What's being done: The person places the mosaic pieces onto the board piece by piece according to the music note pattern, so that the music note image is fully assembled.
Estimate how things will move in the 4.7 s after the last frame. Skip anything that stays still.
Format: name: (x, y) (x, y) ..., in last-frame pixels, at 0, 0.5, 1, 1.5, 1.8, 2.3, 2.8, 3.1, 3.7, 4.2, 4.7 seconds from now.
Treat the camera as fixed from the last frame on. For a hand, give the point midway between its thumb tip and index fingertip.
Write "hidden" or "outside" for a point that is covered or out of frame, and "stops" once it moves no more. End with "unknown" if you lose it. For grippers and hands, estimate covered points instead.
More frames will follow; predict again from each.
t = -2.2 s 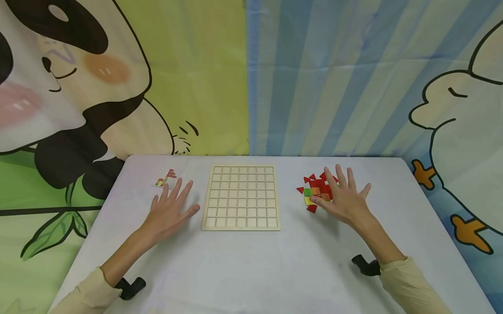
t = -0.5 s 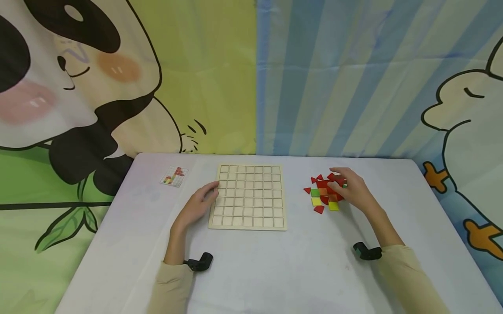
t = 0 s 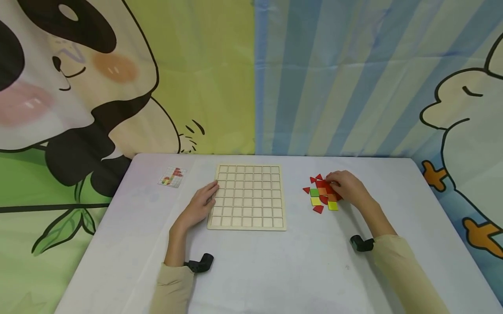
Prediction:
red square tile: (328, 182) (325, 179) (312, 162) (251, 166) stops
red square tile: hidden hidden (337, 189) (337, 189) (337, 189) (337, 189) (337, 189) (337, 189) (337, 189) (335, 184) (337, 177)
right hand: (326, 184) (324, 181) (309, 166) (248, 170) (244, 172) (243, 173) (268, 189) (301, 211) (337, 198) (335, 190) (326, 181)

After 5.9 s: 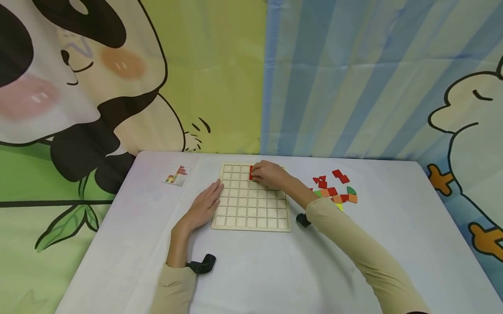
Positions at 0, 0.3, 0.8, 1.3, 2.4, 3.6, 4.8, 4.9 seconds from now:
red square tile: (332, 191) (332, 191) (332, 191) (332, 191) (332, 173) (263, 176) stops
right hand: (251, 180) (253, 178) (319, 189) (343, 203) (330, 180) (259, 179) (322, 216) (327, 216)

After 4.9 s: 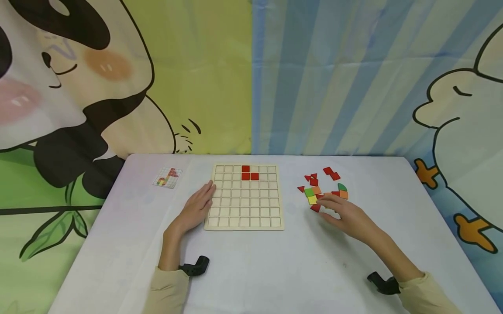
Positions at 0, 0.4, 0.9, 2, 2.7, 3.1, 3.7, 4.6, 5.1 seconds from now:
red square tile: (335, 176) (335, 176) (335, 176) (333, 161) (246, 184) stops
red square tile: (328, 171) (328, 171) (328, 171) (328, 171) (328, 171) (328, 171) (328, 171) (315, 164) (257, 184)
right hand: (318, 213) (324, 207) (333, 195) (327, 166) (243, 187) (244, 189) (297, 197) (310, 170) (255, 188)

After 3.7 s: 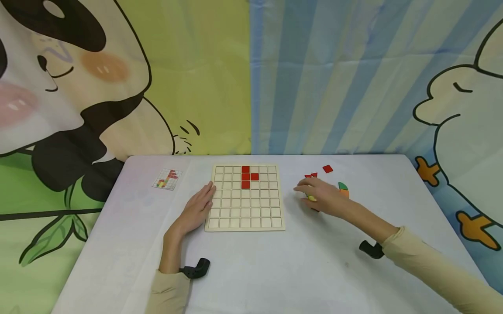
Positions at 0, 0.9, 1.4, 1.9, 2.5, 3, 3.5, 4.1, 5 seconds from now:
red square tile: (328, 168) (315, 164) (257, 184) stops
red square tile: (314, 182) (314, 182) (314, 182) (314, 182) (314, 182) (314, 182) (323, 181) (290, 177) (263, 185)
right hand: (297, 197) (310, 169) (255, 188) (251, 188) (291, 178) (321, 180) (324, 190) (290, 180) (262, 189)

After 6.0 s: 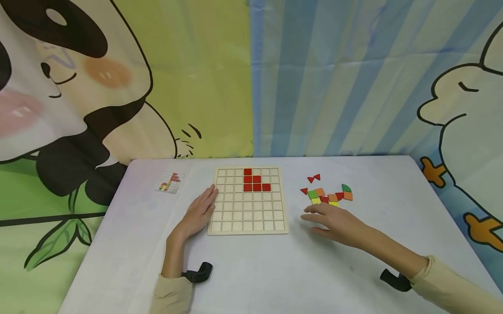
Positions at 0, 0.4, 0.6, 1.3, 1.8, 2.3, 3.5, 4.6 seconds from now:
red triangle tile: (317, 177) (317, 177) (317, 177) (317, 177) (319, 167) (277, 186) stops
red triangle tile: (310, 179) (310, 179) (310, 179) (310, 179) (310, 179) (310, 179) (310, 179) (282, 175)
right hand: (306, 226) (320, 226) (318, 224) (317, 182) (316, 173) (274, 191) (302, 183) (278, 179)

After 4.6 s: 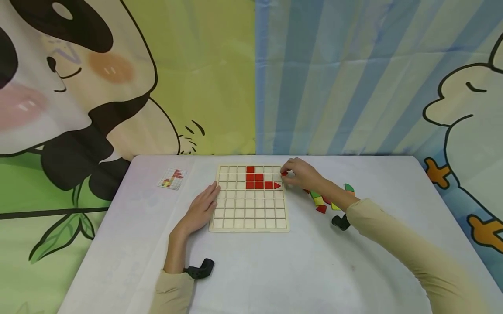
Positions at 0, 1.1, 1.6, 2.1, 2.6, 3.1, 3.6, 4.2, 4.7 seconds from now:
red triangle tile: (284, 174) (267, 177) stops
red triangle tile: (307, 190) (307, 190) (307, 190) (307, 190) (307, 190) (307, 190) (307, 189) (275, 171) (258, 169)
right hand: (281, 178) (263, 179) (262, 182) (300, 192) (309, 193) (305, 194) (303, 193) (270, 176) (253, 171)

